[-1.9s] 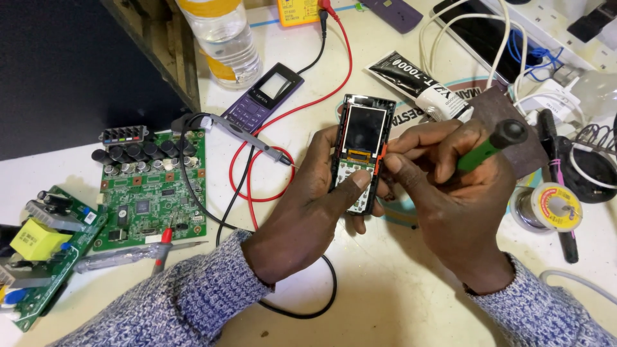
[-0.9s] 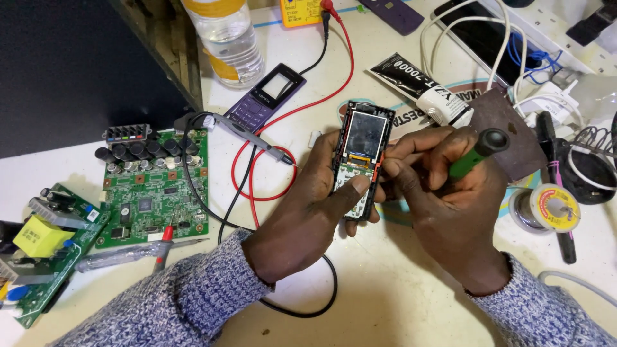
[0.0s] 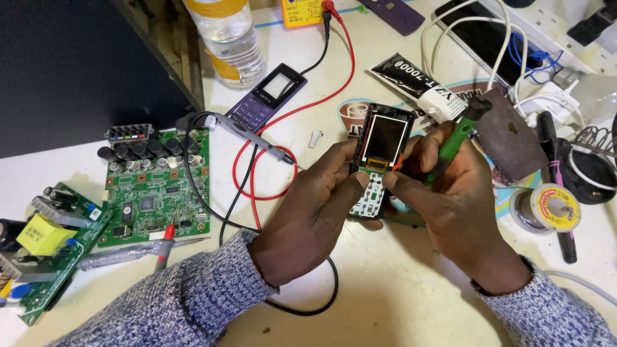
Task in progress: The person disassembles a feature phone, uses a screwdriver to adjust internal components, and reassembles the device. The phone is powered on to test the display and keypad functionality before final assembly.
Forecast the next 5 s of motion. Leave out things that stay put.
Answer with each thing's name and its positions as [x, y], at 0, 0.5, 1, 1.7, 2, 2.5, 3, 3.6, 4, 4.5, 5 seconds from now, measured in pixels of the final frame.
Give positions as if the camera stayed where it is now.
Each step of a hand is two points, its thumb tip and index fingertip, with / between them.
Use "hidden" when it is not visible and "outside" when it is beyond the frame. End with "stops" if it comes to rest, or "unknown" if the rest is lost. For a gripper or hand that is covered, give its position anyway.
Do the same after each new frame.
feature phone body with screen and circuit board: [380, 160] [382, 161] [374, 162] [372, 160] [369, 160] [368, 159] [367, 158] [366, 158] [368, 158] [374, 153] [367, 151]
green screwdriver: [453, 145] [460, 146] [456, 148] [468, 146] [461, 150] [455, 151] [452, 151] [454, 153] [452, 153] [463, 145] [449, 148]
left hand: [366, 173]/[392, 149] [368, 176]/[389, 152] [370, 171]/[379, 156] [373, 194]/[377, 152] [367, 193]/[374, 157] [363, 191]/[371, 156] [363, 188]/[367, 157] [362, 188]/[366, 154] [364, 188]/[368, 156] [383, 203]/[378, 146] [370, 193]/[375, 134]
right hand: [389, 177]/[431, 164] [387, 181]/[433, 168] [400, 180]/[430, 172] [400, 172]/[445, 169] [396, 174]/[438, 173] [393, 177]/[428, 173] [390, 179]/[429, 174] [389, 181]/[426, 175] [389, 178]/[425, 174] [400, 161]/[438, 163] [396, 194]/[428, 170]

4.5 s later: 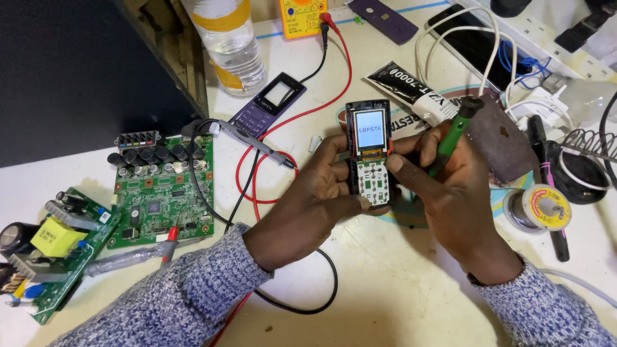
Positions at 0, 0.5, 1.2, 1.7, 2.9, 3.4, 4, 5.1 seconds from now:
feature phone body with screen and circuit board: [370, 153] [363, 152] [362, 153] [364, 154] [365, 164] [325, 151] [349, 149] [369, 152]
green screwdriver: [449, 142] [436, 145] [430, 150] [433, 149] [406, 203] stops
purple phone front cover: [266, 107] [266, 107] [266, 107] [266, 107] [266, 107] [273, 106] [387, 25] [440, 141]
left hand: [379, 200]/[373, 146] [366, 190]/[370, 135] [365, 197]/[363, 140] [371, 190]/[366, 144] [370, 179]/[375, 152] [330, 163]/[325, 132] [355, 163]/[348, 135] [344, 155]/[373, 135]
right hand: [395, 160]/[431, 162] [392, 192]/[422, 169] [377, 196]/[415, 171] [373, 177]/[416, 172] [434, 108]/[430, 108] [277, 107]/[292, 62] [417, 2]/outside [468, 85]/[455, 70]

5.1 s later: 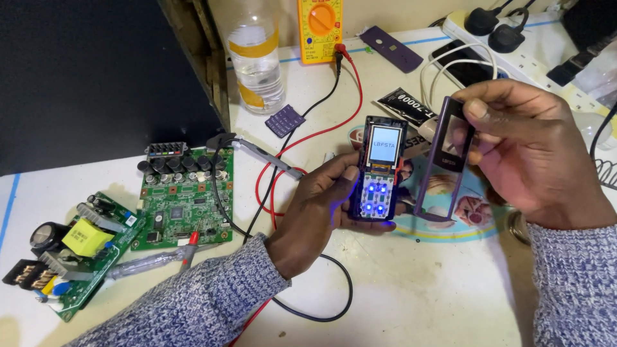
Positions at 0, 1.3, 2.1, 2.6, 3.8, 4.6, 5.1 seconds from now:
feature phone body with screen and circuit board: [380, 169] [383, 183] [376, 187] [372, 179] [359, 177] [373, 169] [337, 172]
purple phone front cover: [445, 160] [386, 178] [377, 184] [372, 172] hidden hidden [388, 160]
purple rubber keypad: [284, 120] [284, 120] [284, 120] [284, 120] [267, 120] [450, 142] hidden
left hand: [358, 170]/[383, 154] [371, 177]/[392, 166] [365, 170]/[381, 177] [352, 166]/[377, 154] [351, 163]/[366, 161] [356, 165]/[380, 156] [319, 158]/[329, 175]
right hand: [469, 112]/[458, 99] [409, 141]/[406, 126] [392, 149]/[385, 132] [353, 245]/[363, 126] [269, 140]/[297, 118] [445, 180]/[438, 119] [410, 177]/[421, 174]

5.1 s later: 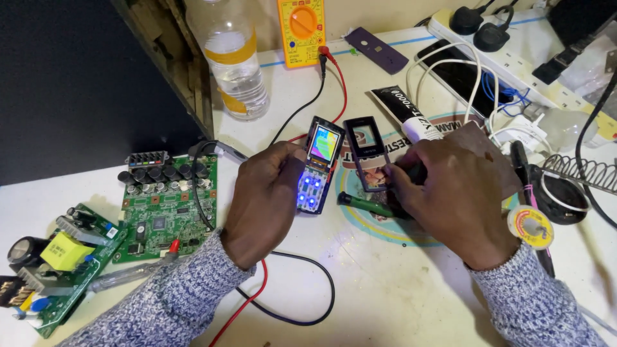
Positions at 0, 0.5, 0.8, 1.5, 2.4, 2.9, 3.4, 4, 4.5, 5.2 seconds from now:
feature phone body with screen and circuit board: [318, 167] [327, 183] [326, 186] [326, 186] [326, 186] [326, 186] [326, 186] [326, 186] [339, 177] [323, 153]
purple phone front cover: [369, 154] [374, 158] [385, 132] [288, 145] [299, 151] [297, 154] [345, 143] [376, 131] [398, 114] [356, 142]
purple rubber keypad: hidden hidden hidden [361, 172] [327, 169] [325, 173] [358, 174] [370, 165] [393, 146] [358, 171]
left hand: [300, 153]/[311, 171] [307, 170]/[309, 176] [326, 154]/[324, 155] [256, 87]/[318, 97] [299, 127]/[330, 113] [294, 131]/[329, 124] [331, 153]/[337, 127] [322, 141]/[336, 143] [342, 203]/[324, 159] [312, 135]/[319, 136]
right hand: [394, 171]/[404, 167] [398, 169]/[410, 158] [411, 147]/[421, 158] [368, 184]/[387, 162] [332, 195]/[333, 181] [331, 206]/[331, 191] [394, 179]/[386, 173] [396, 173]/[383, 153] [422, 158]/[419, 126] [383, 173]/[378, 153]

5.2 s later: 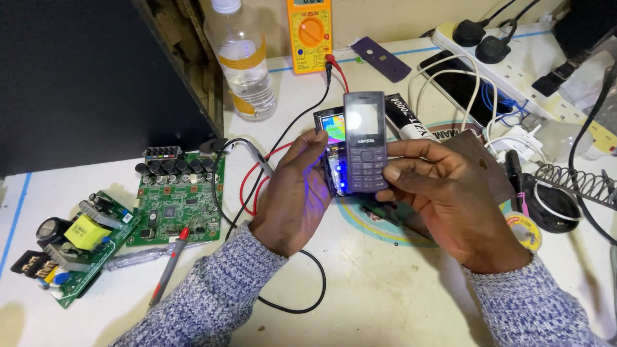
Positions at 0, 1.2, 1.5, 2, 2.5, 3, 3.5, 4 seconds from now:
feature phone body with screen and circuit board: [335, 151] [343, 152] [338, 150] [336, 150] [325, 151] [321, 149] [327, 151] [323, 146]
purple phone front cover: [365, 143] [350, 149] [344, 148] [344, 149] [327, 150] [326, 147] [331, 149] [338, 146]
purple rubber keypad: [366, 170] [356, 173] [351, 171] [352, 171] [335, 172] [333, 170] [340, 173] [347, 169]
left hand: [324, 134]/[331, 135] [332, 148]/[345, 126] [326, 148]/[336, 119] [320, 147]/[328, 125] [299, 130]/[336, 123] [296, 129]/[330, 121] [306, 133]/[326, 127] [313, 131]/[334, 125]
right hand: [391, 172]/[387, 154] [374, 167]/[371, 161] [335, 197]/[361, 153] [341, 193]/[365, 166] [345, 192]/[349, 158] [331, 204]/[351, 162] [330, 192]/[351, 166] [336, 190]/[359, 162]

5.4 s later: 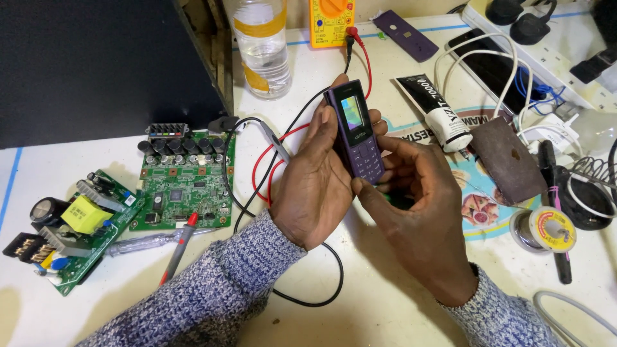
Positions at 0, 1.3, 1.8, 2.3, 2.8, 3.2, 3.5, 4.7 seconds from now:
feature phone body with screen and circuit board: [353, 136] [350, 144] [380, 179] [384, 188] [400, 174] [398, 179] [400, 173] [384, 133]
purple phone front cover: [358, 134] [352, 144] [380, 179] [384, 188] [400, 174] [398, 179] [400, 173] [387, 131]
purple rubber keypad: [365, 159] [357, 169] [374, 208] [378, 216] [393, 201] [392, 207] [393, 201] [388, 157]
left hand: [326, 112]/[344, 80] [322, 114]/[362, 113] [378, 139]/[402, 136] [380, 147]/[405, 152] [392, 151]/[415, 160] [389, 154]/[407, 167] [393, 147]/[401, 166] [363, 118]/[384, 115]
right hand: [358, 183]/[377, 139] [352, 189]/[378, 160] [411, 145]/[402, 133] [410, 150]/[409, 134] [428, 133]/[428, 120] [411, 144]/[411, 122] [412, 135]/[410, 116] [409, 111]/[425, 91]

